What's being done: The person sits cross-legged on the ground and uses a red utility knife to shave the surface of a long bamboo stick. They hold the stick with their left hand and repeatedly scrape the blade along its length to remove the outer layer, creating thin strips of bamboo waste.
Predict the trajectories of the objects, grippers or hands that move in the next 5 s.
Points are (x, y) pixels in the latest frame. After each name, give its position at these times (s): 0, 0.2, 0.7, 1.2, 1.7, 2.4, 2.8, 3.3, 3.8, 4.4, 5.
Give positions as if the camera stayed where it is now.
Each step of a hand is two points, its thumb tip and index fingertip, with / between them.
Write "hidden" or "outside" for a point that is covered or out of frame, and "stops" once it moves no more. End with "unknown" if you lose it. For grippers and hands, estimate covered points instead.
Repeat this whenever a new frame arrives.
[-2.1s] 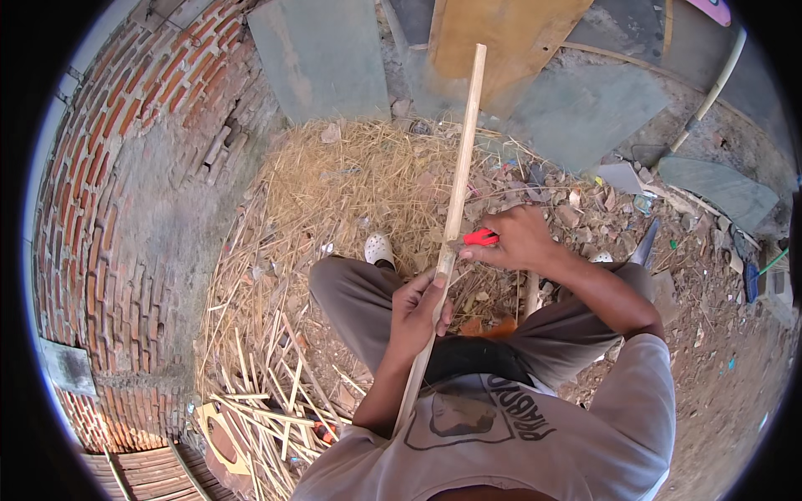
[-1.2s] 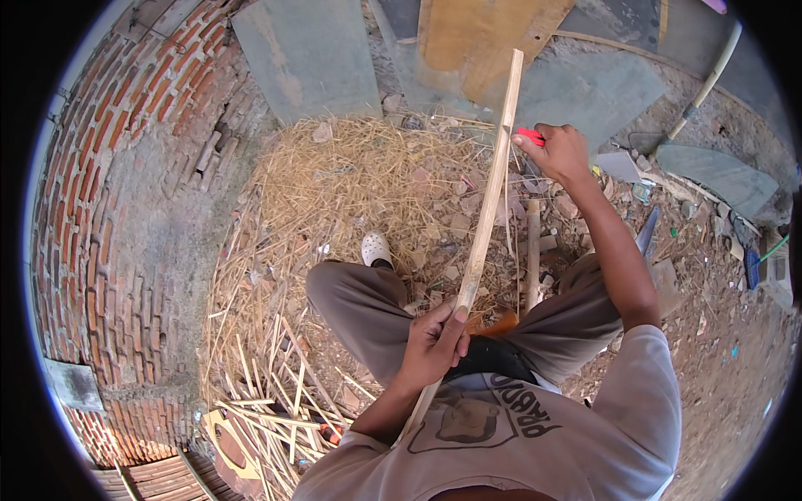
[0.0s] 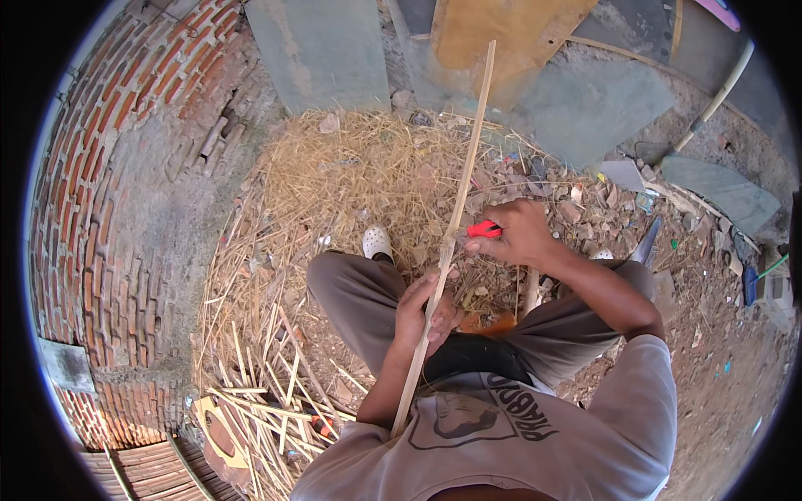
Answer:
long bamboo stick: (449, 245) (453, 244) (458, 246) (469, 253) (463, 256) (478, 253) (477, 256) (496, 273) (455, 253) (488, 258) (441, 268)
red utility knife: (484, 229) (484, 227) (490, 211) (511, 181) (519, 168) (531, 151) (526, 164) (509, 189) (489, 217) (550, 136) (556, 138)
left hand: (429, 275)/(454, 271) (435, 275)/(460, 271) (438, 280)/(462, 281) (445, 289)/(469, 290) (435, 313)/(458, 312) (456, 291)/(477, 289) (458, 305)/(474, 305) (460, 346)/(476, 343) (449, 295)/(459, 288) (469, 322)/(477, 310) (430, 330)/(440, 325)
right hand: (464, 253)/(491, 231) (466, 248)/(498, 229) (471, 228)/(505, 216) (493, 191)/(526, 181) (552, 122)/(567, 153) (503, 163)/(534, 174) (506, 167)/(536, 178) (593, 99)/(597, 137) (471, 237)/(509, 218) (529, 137)/(559, 147) (530, 132)/(554, 154)

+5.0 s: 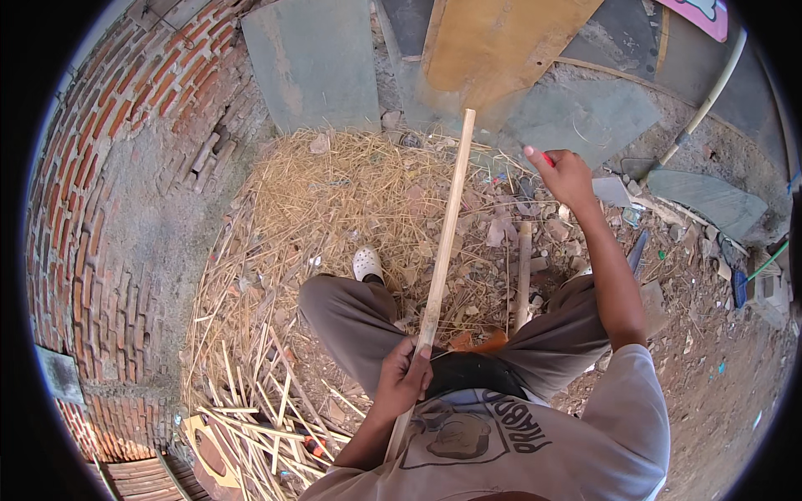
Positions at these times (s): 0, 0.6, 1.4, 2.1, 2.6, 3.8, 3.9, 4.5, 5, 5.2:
long bamboo stick: (437, 288) (444, 268) (466, 294) (431, 282) (444, 272) (478, 295) (484, 300) (434, 286) (447, 276) (448, 272)
red utility knife: (548, 159) (470, 249) (525, 157) (489, 223) (468, 257) (542, 151) (553, 146) (516, 191) (469, 260) (477, 238)
left hand: (427, 349)/(436, 344) (441, 311)/(449, 310) (451, 360)/(456, 349) (425, 327)/(441, 323) (442, 325)/(447, 328) (458, 365)/(461, 351) (460, 372)/(463, 356) (426, 354)/(437, 345) (441, 336)/(436, 314) (442, 337)/(437, 319)
right hand: (523, 154)/(546, 175) (457, 270)/(489, 248) (507, 155)/(530, 168) (472, 236)/(500, 232) (454, 279)/(487, 257) (521, 150)/(544, 164) (534, 139)/(553, 158) (496, 193)/(526, 205) (456, 283)/(490, 257) (463, 258)/(497, 238)

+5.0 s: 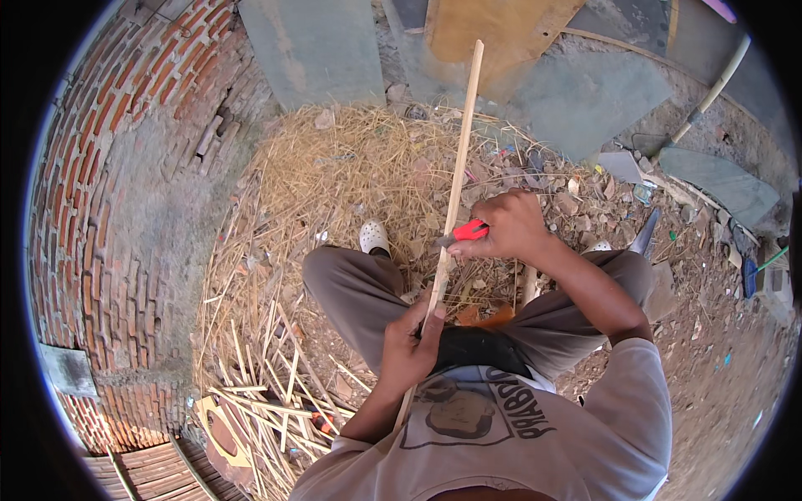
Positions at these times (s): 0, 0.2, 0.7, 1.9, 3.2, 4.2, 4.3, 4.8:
long bamboo stick: (446, 247) (448, 244) (474, 275) (441, 235) (485, 273) (427, 258) (425, 254) (444, 248)
red utility knife: (470, 230) (477, 208) (534, 136) (479, 223) (561, 119) (508, 172) (477, 215) (465, 235)
left hand: (440, 309)/(436, 286) (442, 310)/(437, 292) (452, 348)/(452, 323) (428, 277)/(442, 262) (463, 339)/(464, 308) (417, 326)/(428, 309) (411, 315)/(424, 298) (433, 315)/(432, 289)
right hand: (455, 254)/(491, 227) (463, 229)/(499, 208) (512, 138)/(542, 148) (463, 242)/(491, 224) (539, 108)/(559, 136) (488, 177)/(517, 182) (458, 233)/(490, 218) (449, 255)/(487, 233)

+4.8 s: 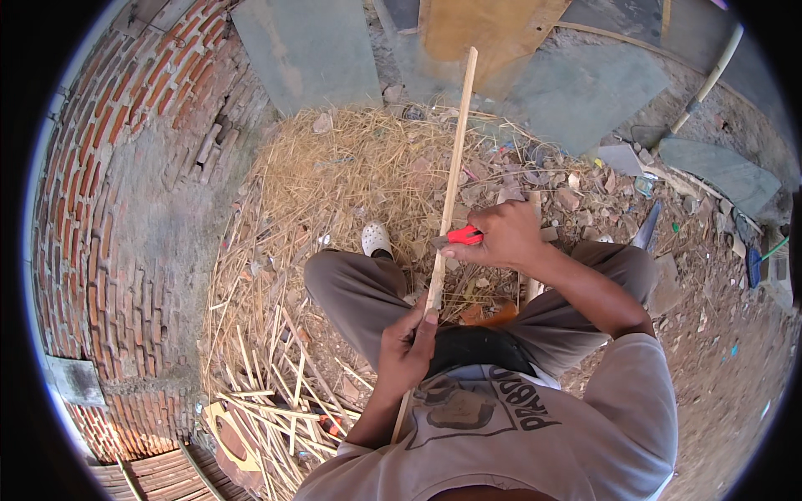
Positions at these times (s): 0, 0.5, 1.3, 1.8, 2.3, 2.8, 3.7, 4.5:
long bamboo stick: (442, 249) (459, 263) (431, 253) (444, 246) (468, 272) (448, 256) (453, 291) (442, 255)
red utility knife: (464, 235) (500, 165) (524, 156) (467, 242) (518, 142) (477, 213) hidden (465, 238)
left hand: (434, 317)/(432, 290) (445, 334)/(444, 308) (419, 320)/(436, 307) (435, 310)/(430, 290) (450, 327)/(445, 311) (439, 319)/(433, 294) (430, 370)/(432, 362) (435, 315)/(431, 300)
right hand: (448, 256)/(486, 233) (480, 172)/(516, 168) (503, 162)/(531, 170) (453, 268)/(492, 243) (491, 155)/(525, 160) (460, 235)/(495, 212) (569, 92)/(583, 125) (450, 262)/(489, 236)

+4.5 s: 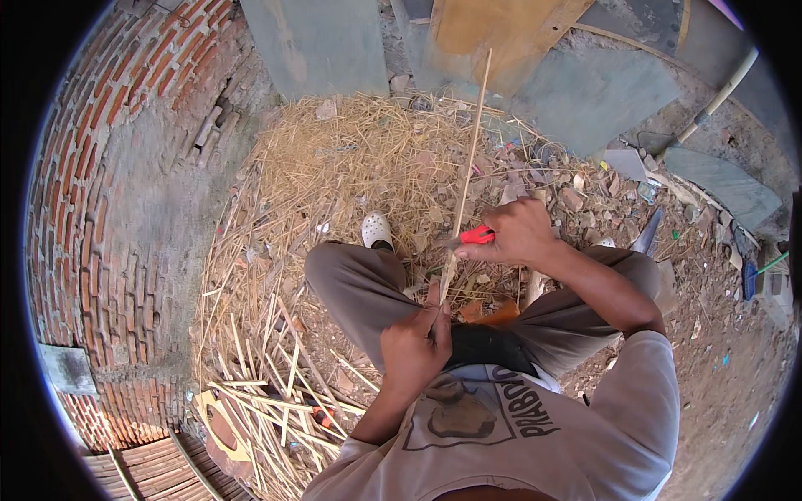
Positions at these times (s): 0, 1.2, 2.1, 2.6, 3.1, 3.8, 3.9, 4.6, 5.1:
long bamboo stick: (452, 252) (475, 278) (454, 247) (456, 248) (479, 272) (446, 272) (433, 260) (453, 244) (456, 248)
red utility knife: (476, 235) (538, 130) (481, 229) (484, 221) (533, 144) (508, 184) (504, 191) (470, 254) (485, 206)
left hand: (443, 313)/(439, 298) (452, 342)/(452, 326) (442, 308)/(439, 288) (448, 312)/(441, 289) (460, 337)/(456, 312) (429, 349)/(435, 327) (420, 330)/(430, 311) (442, 317)/(445, 295) (445, 318)/(448, 294)
right hand: (460, 259)/(500, 235) (519, 130)/(547, 140) (466, 255)/(502, 225) (468, 247)/(506, 218) (510, 153)/(543, 153) (544, 116)/(561, 147) (484, 204)/(512, 196) (460, 269)/(496, 241) (466, 228)/(506, 206)

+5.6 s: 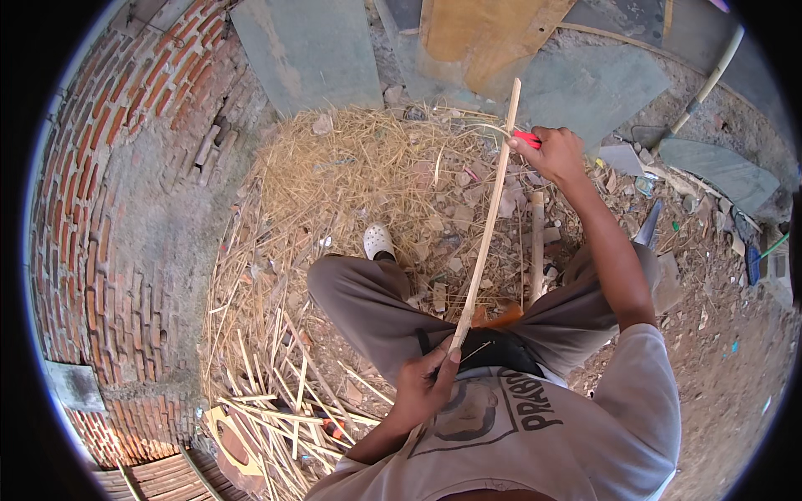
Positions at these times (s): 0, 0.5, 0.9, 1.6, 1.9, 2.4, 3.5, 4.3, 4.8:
long bamboo stick: (477, 276) (493, 283) (462, 247) (461, 248) (464, 254) (501, 289) (459, 254) (493, 282) (457, 243)
red utility knife: (526, 139) (584, 100) (518, 202) (484, 244) (501, 196) (599, 111) (481, 235) (569, 107) (488, 228)
left hand: (452, 355)/(457, 333) (459, 367)/(467, 346) (436, 311)/(458, 302) (452, 313)/(449, 291) (455, 316)/(450, 291) (468, 361)/(467, 334) (449, 308)/(455, 311) (474, 355)/(473, 348) (451, 294)/(462, 294)
right hand: (506, 143)/(537, 148) (569, 87)/(590, 114) (505, 215)/(530, 205) (470, 259)/(505, 236) (484, 214)/(519, 199) (584, 95)/(602, 123) (466, 254)/(504, 234) (552, 101)/(574, 120) (475, 252)/(508, 222)

